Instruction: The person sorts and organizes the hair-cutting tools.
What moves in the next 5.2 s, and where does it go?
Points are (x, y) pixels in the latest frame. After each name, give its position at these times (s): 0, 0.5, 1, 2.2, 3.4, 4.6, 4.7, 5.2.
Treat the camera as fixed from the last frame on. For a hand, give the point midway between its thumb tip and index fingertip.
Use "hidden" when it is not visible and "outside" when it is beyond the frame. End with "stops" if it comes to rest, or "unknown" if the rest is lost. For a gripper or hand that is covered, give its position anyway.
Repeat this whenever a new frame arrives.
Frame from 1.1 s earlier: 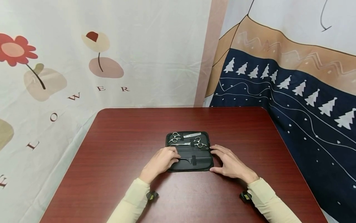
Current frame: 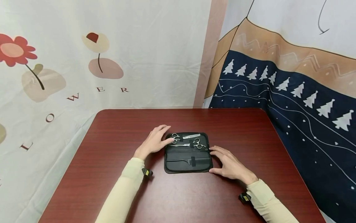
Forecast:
black zippered tool case: hidden (188, 153) (188, 153) (188, 154) (188, 161) stops
left hand: (167, 133) (166, 134) (165, 135) (163, 135) (162, 153) (163, 171) (162, 171) (166, 169)

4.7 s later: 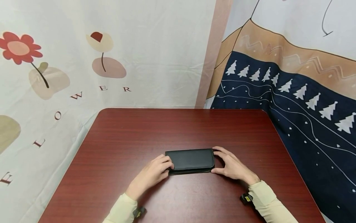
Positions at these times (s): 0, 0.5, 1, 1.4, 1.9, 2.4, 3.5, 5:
left hand: (164, 170) (168, 168) (175, 162) (175, 161) (172, 163) stops

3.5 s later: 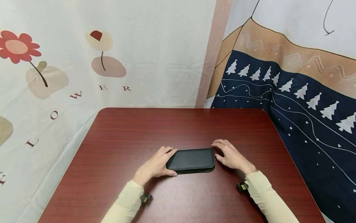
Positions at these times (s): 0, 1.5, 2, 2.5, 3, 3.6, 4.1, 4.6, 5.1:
right hand: (209, 150) (210, 153) (212, 156) (214, 161) (214, 170) (209, 176) (205, 178) (198, 179) (190, 179)

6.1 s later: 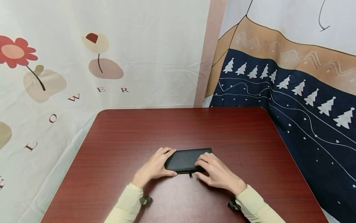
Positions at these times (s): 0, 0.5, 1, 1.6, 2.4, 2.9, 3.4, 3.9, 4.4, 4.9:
left hand: (171, 162) (171, 162) (172, 163) (172, 163) (171, 162) (171, 162) (174, 163) (181, 167) (183, 177) (185, 180)
right hand: (191, 171) (194, 162) (197, 160) (200, 160) stops

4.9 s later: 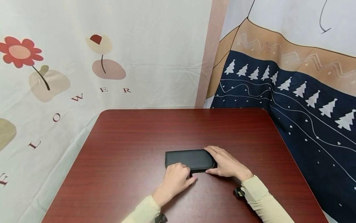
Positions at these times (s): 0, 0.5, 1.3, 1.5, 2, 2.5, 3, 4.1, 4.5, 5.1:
left hand: (186, 180) (184, 178) (181, 177) (182, 177) (179, 178) (173, 178) (165, 178) (157, 171) (156, 166) (156, 161)

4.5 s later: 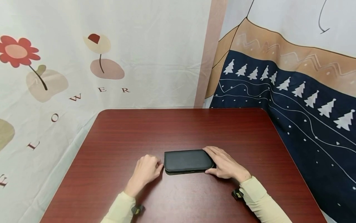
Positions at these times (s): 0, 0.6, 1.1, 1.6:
left hand: (155, 167) (155, 161) stops

